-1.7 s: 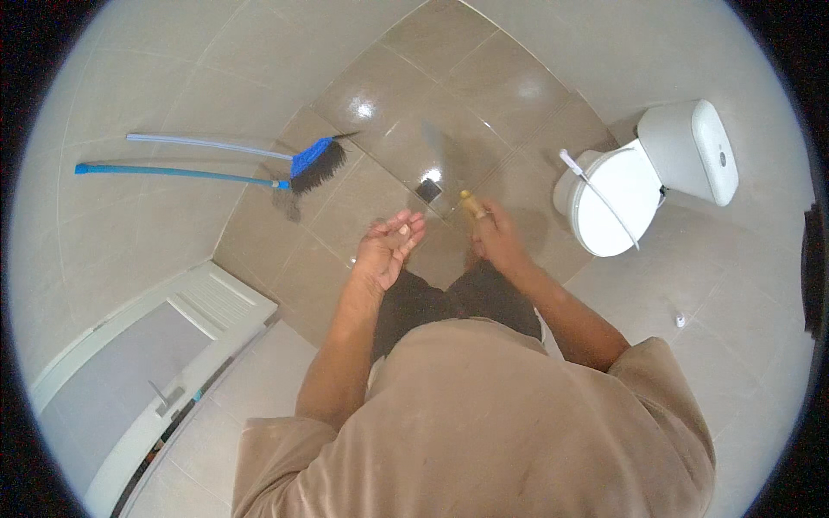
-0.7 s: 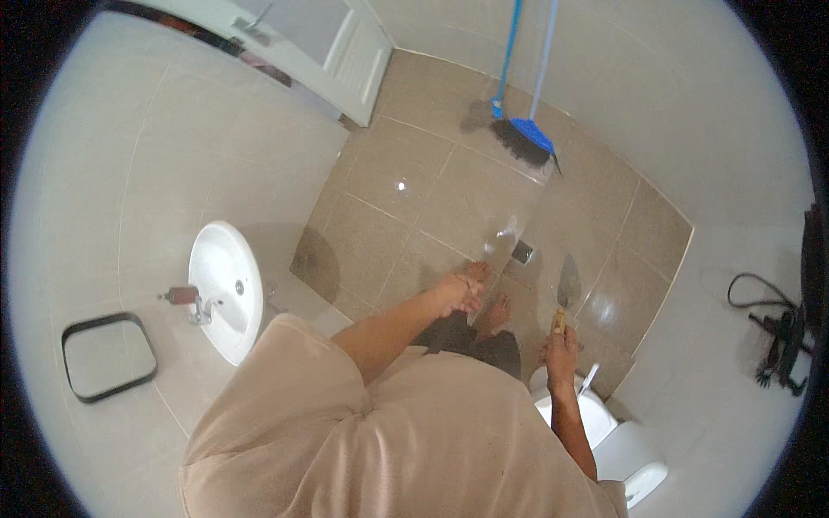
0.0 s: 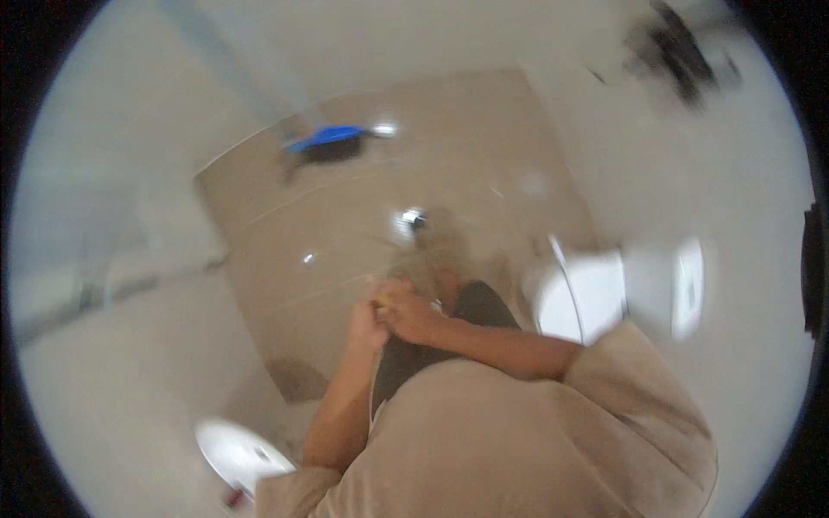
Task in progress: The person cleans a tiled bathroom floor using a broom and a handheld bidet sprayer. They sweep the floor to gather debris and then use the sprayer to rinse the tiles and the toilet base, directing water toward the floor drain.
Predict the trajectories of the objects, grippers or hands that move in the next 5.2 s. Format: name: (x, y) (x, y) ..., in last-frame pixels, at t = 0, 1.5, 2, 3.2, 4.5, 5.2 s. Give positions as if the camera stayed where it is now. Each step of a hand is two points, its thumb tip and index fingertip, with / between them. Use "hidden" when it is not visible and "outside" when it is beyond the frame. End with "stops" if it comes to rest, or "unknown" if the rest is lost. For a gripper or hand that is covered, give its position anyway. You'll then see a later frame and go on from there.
metal trowel with wooden handle: (380, 304) (474, 255) (448, 270) (348, 400) (364, 418) (384, 380)
white handheld bidet sprayer: (557, 250) (555, 286) (549, 291) (558, 298) (579, 286) (566, 289)
left hand: (372, 283)/(393, 288) (479, 256)/(479, 258) (463, 279)/(459, 281) (354, 398)/(356, 400) (370, 416)/(369, 415) (382, 379)/(385, 378)
right hand: (378, 316)/(376, 300) (558, 304)/(544, 294) (556, 302)/(544, 295) (565, 297)/(554, 297) (582, 293)/(576, 273) (573, 292)/(559, 280)

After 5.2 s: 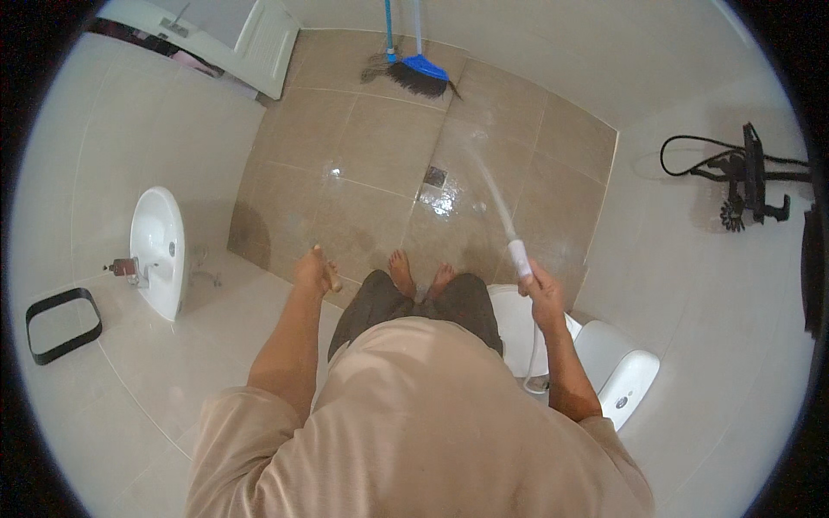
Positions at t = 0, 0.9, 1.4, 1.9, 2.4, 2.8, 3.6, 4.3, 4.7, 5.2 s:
metal trowel with wooden handle: (319, 251) (277, 233) (283, 237) (272, 251) (274, 253) (276, 258) stops
white handheld bidet sprayer: (519, 259) (584, 298) (584, 297) (590, 298) (585, 293) (582, 289) (577, 284) (583, 284) (581, 283) (576, 281)
left hand: (318, 247)/(321, 252) (281, 235)/(282, 242) (288, 241)/(289, 246) (276, 250)/(278, 257) (278, 253)/(280, 258) (280, 258)/(282, 264) (285, 261)/(286, 266) stops
right hand: (525, 276)/(520, 262) (596, 312)/(575, 290) (595, 310)/(577, 289) (600, 308)/(582, 289) (596, 303)/(579, 285) (593, 299)/(575, 283) (589, 292)/(570, 280) stops

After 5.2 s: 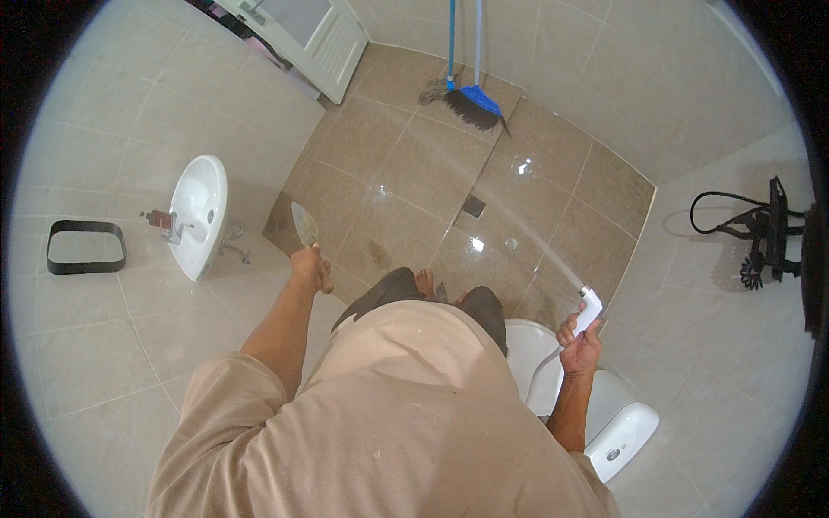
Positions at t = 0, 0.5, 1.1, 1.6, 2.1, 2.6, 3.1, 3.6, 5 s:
metal trowel with wooden handle: (313, 243) (317, 252) (317, 287) (325, 337) (336, 350) (328, 338) (333, 335) (334, 337) (331, 331)
white handheld bidet sprayer: (588, 310) (581, 308) (573, 305) (565, 308) (574, 309) (582, 310) stops
left hand: (317, 245)/(317, 251) (320, 252)/(320, 258) (320, 287)/(320, 292) (326, 334)/(328, 339) (340, 348)/(340, 353) (333, 338)/(333, 342) (337, 335)/(338, 341) (338, 336)/(339, 341) (334, 329)/(334, 333)
right hand: (599, 320)/(582, 304) (593, 316)/(574, 305) (585, 309)/(567, 303) (577, 308)/(559, 309) (586, 309)/(566, 310) (592, 314)/(574, 310) (592, 313)/(573, 313) (597, 314)/(578, 314) (595, 313)/(579, 306)

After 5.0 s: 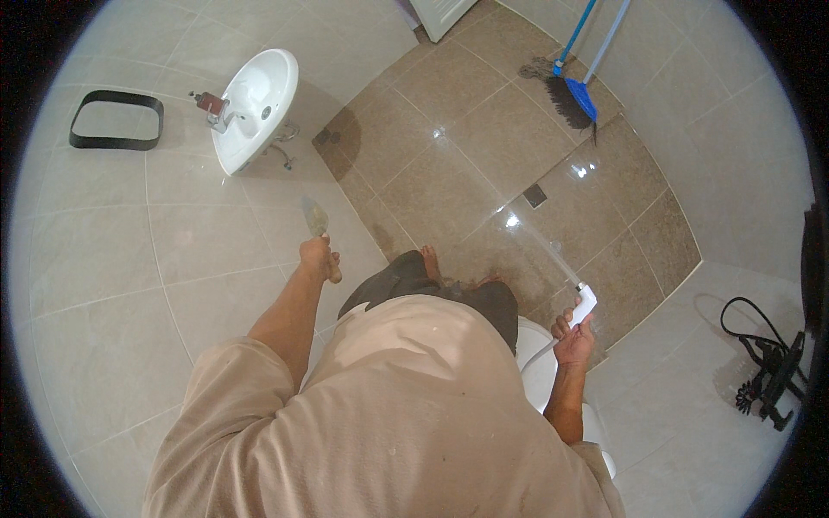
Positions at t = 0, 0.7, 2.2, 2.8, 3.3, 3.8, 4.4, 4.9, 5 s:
right hand: (592, 314)/(578, 301) (589, 310)/(572, 299) (593, 307)/(576, 296) (598, 315)/(585, 299) (594, 309)/(577, 296) (593, 304)/(575, 294) (592, 300)/(572, 293) (588, 297)/(569, 291) (586, 295)/(568, 290)

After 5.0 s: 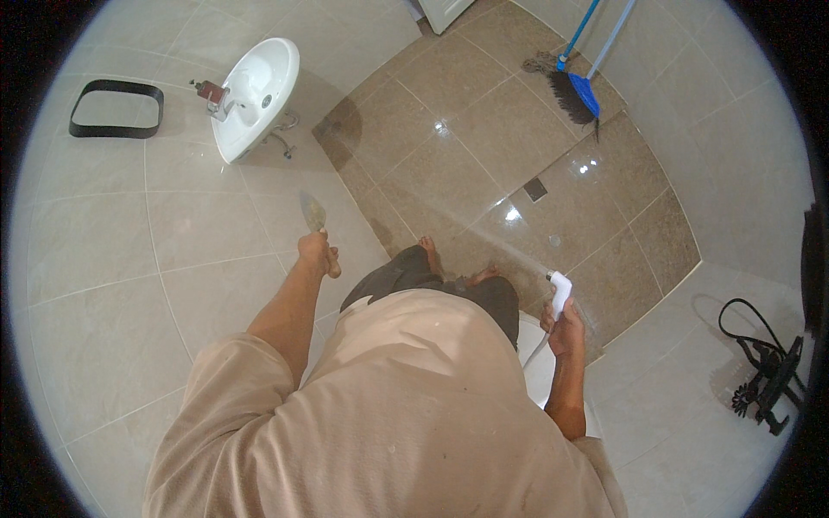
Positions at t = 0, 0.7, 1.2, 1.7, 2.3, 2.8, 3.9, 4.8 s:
metal trowel with wooden handle: (321, 229) (324, 251) (321, 254) (319, 233) (324, 216) (324, 213) (322, 200) (323, 196)
white handheld bidet sprayer: (561, 291) (553, 288) (572, 294) (598, 309) (593, 312) (591, 307) (589, 303) (581, 292)
left hand: (323, 230)/(324, 235) (327, 248)/(327, 253) (324, 251)/(324, 256) (322, 232)/(324, 235) (327, 216)/(327, 220) (327, 212)/(327, 216) (325, 200)/(325, 204) (325, 195)/(326, 200)
right hand: (572, 296)/(553, 291) (560, 291)/(549, 292) (580, 300)/(567, 292) (602, 318)/(592, 304) (599, 323)/(590, 308) (598, 319)/(587, 302) (596, 314)/(585, 296) (589, 302)/(574, 288)

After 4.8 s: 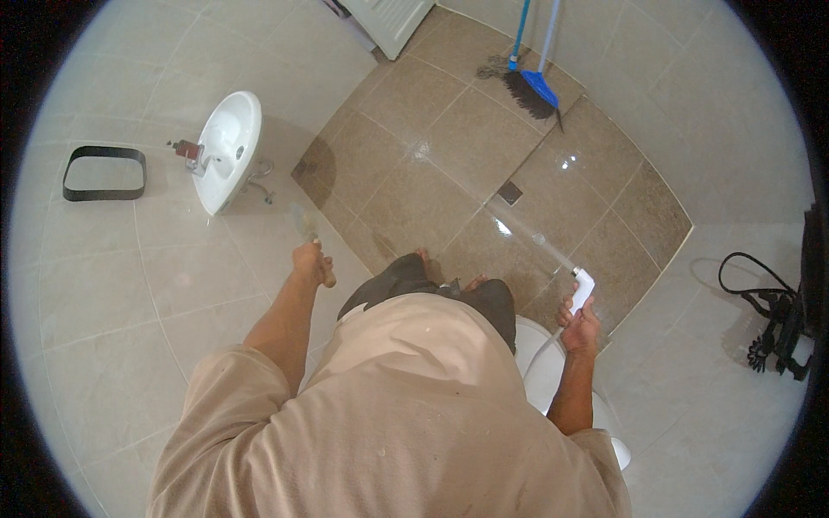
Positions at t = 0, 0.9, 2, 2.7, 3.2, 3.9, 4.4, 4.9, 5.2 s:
metal trowel with wooden handle: (316, 241) (328, 237) (405, 175) (530, 261) (532, 264) (478, 203) (449, 169) (435, 189) (440, 204)
white handheld bidet sprayer: (583, 289) (567, 284) (557, 314) (514, 303) (573, 319) (646, 399) (649, 412) (643, 396) (629, 386)
left hand: (318, 240)/(319, 244) (330, 236)/(329, 240) (406, 180)/(403, 185) (531, 266)/(527, 268) (530, 266)/(522, 263) (480, 212)/(472, 212) (455, 181)/(445, 182) (441, 201)/(432, 201) (446, 216)/(435, 216)
right hand: (592, 297)/(576, 286) (578, 287)/(562, 285) (562, 313)/(552, 315) (512, 314)/(521, 307) (566, 328)/(572, 325) (643, 407)/(641, 395) (648, 426)/(648, 407) (646, 406)/(636, 396) (634, 393)/(623, 386)

